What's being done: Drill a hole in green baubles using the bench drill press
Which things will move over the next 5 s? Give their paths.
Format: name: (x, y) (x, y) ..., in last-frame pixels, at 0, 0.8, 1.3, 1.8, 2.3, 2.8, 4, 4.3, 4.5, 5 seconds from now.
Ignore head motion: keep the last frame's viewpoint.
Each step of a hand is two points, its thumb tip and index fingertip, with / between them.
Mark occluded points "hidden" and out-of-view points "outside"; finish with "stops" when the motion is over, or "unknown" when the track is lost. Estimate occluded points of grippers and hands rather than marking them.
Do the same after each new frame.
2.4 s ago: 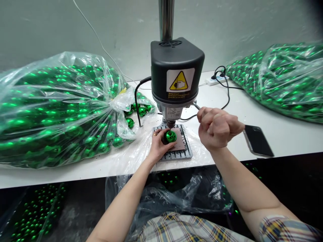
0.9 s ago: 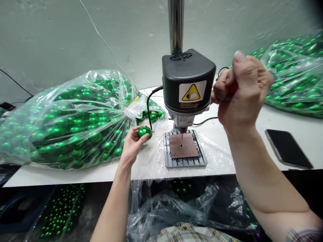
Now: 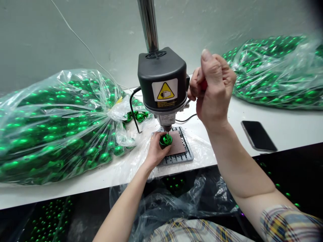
drill press feed lever with red knob: (201, 85) (201, 85) (201, 85) (202, 85) (203, 86) (203, 86) (202, 85) (203, 85) (203, 86) (202, 112)
shiny green bauble: (167, 140) (167, 138) (166, 140) (174, 133) (170, 134) (165, 131) (171, 140) (172, 141) stops
left hand: (170, 146)/(167, 134) (169, 143)/(167, 132) (168, 140)/(163, 130) (173, 141)/(158, 132) (165, 144)/(163, 146) (164, 126)/(163, 128) (174, 144)/(166, 136) stops
right hand: (221, 36)/(206, 83) (211, 40)/(205, 83) (219, 34)/(206, 82) (208, 43)/(204, 82) (208, 46)/(206, 83) (216, 44)/(205, 83) (209, 47)/(206, 81) (215, 47)/(207, 82) (219, 44)/(206, 82) (207, 98)/(209, 123)

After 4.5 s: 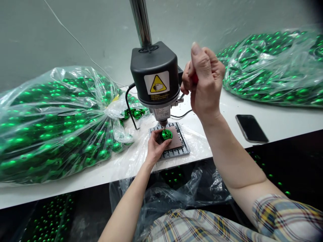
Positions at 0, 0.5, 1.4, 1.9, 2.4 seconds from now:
drill press feed lever with red knob: (193, 79) (193, 105) (189, 83) (189, 83) (190, 80)
shiny green bauble: (167, 135) (166, 136) (161, 138) (156, 196) hidden
left hand: (172, 139)/(163, 131) (172, 140)/(164, 131) (171, 143)/(162, 137) (130, 121)/(134, 118) (135, 116)/(131, 113)
right hand: (204, 36)/(197, 76) (197, 90)/(201, 115) (190, 32)/(196, 77) (187, 49)/(193, 79) (187, 48)/(194, 80)

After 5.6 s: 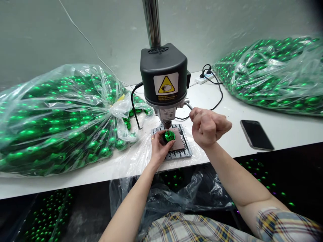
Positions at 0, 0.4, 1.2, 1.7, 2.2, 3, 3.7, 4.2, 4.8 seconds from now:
drill press feed lever with red knob: (199, 116) (201, 83) (200, 82) (200, 82) (202, 82) (201, 91) (198, 113) (198, 118) (203, 85)
shiny green bauble: (169, 136) (167, 156) hidden hidden hidden hidden hidden hidden hidden
shiny green bauble: hidden hidden hidden (127, 128) (162, 135) (169, 137) (169, 136) (169, 136) (174, 174)
left hand: (174, 141)/(166, 132) (173, 159)/(167, 150) (152, 110)/(149, 108) (123, 122)/(125, 121) (164, 136)/(158, 132) (172, 141)/(167, 132) (173, 142)/(167, 132) (173, 141)/(167, 133) (179, 174)/(174, 162)
right hand: (199, 116)/(207, 131) (201, 46)/(203, 79) (202, 51)/(201, 83) (201, 51)/(201, 83) (208, 42)/(203, 80) (204, 55)/(207, 90) (202, 108)/(208, 126) (196, 121)/(206, 134) (202, 49)/(204, 81)

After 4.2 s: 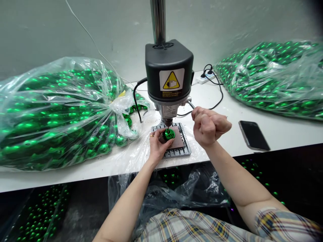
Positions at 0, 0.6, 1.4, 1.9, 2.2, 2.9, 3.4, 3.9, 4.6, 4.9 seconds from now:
drill press feed lever with red knob: (199, 116) (207, 82) (205, 81) (205, 82) (206, 82) (207, 89) (202, 108) (199, 114) (206, 82) (206, 83)
shiny green bauble: (169, 134) (173, 171) hidden hidden hidden hidden hidden hidden hidden hidden
shiny green bauble: (128, 121) (128, 121) (126, 119) (151, 133) (162, 132) (169, 135) (168, 135) (168, 135) (171, 188) hidden
left hand: (172, 139)/(167, 131) (177, 171)/(173, 160) (130, 120)/(126, 115) (150, 131)/(151, 129) (166, 134)/(159, 127) (173, 140)/(167, 129) (173, 140)/(166, 129) (173, 140)/(166, 129) (157, 155)/(154, 146) (134, 124)/(135, 121)
right hand: (198, 119)/(207, 132) (209, 46)/(209, 79) (210, 47)/(208, 81) (214, 44)/(209, 80) (217, 43)/(209, 80) (214, 56)/(212, 91) (209, 96)/(211, 119) (202, 114)/(209, 129) (211, 45)/(209, 83) (211, 46)/(209, 82)

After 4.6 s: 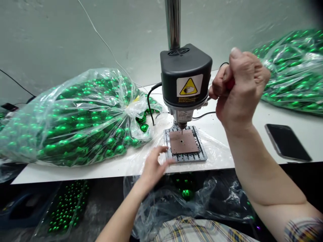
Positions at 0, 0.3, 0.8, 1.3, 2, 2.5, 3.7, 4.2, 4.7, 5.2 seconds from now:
drill press feed lever with red knob: (227, 85) (227, 86) (228, 84) (228, 83) (228, 83) (223, 73) (226, 90) (229, 85) (228, 87) (225, 109)
shiny green bauble: (144, 128) (144, 125) (152, 132) (181, 136) (174, 135) (179, 135) (183, 137) (179, 134) (182, 137) (183, 137)
left hand: (171, 158)/(167, 149) (147, 126)/(148, 123) (151, 130)/(150, 125) (184, 138)/(176, 131) (174, 135)/(169, 130) (181, 137)/(176, 129) (185, 143)/(180, 132) (182, 137)/(175, 131) (186, 143)/(180, 132) (186, 143)/(179, 132)
right hand: (235, 47)/(231, 85) (235, 47)/(231, 84) (238, 45)/(233, 83) (242, 44)/(229, 81) (247, 40)/(230, 80) (243, 9)/(225, 65) (237, 49)/(232, 90) (241, 35)/(235, 81) (246, 44)/(234, 88) (232, 98)/(235, 121)

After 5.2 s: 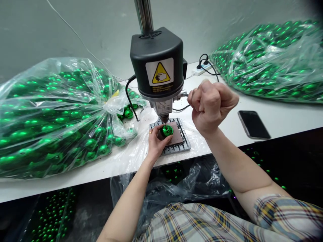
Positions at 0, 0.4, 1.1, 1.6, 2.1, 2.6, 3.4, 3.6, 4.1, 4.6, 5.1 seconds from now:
drill press feed lever with red knob: (198, 99) (196, 107) (195, 71) (194, 72) (195, 70) (195, 71) (196, 67) stops
shiny green bauble: (167, 131) (167, 131) (163, 137) (166, 183) hidden hidden hidden hidden hidden hidden hidden
shiny green bauble: (128, 113) (128, 113) (128, 113) (128, 113) (125, 112) (140, 134) (155, 135) (160, 135) (167, 133) stops
left hand: (171, 136)/(164, 126) (171, 136)/(164, 127) (169, 142)/(163, 134) (131, 136)/(134, 129) (129, 113)/(127, 110) (135, 129)/(143, 128) (157, 134)/(151, 129) (163, 134)/(157, 129) (172, 134)/(166, 126) stops
right hand: (203, 86)/(209, 110) (197, 108)/(206, 122) (199, 11)/(201, 64) (190, 33)/(199, 70) (193, 33)/(198, 70) (194, 24)/(200, 68) outside/(203, 65) outside/(203, 65) outside/(202, 65) outside/(202, 64) outside/(203, 63)

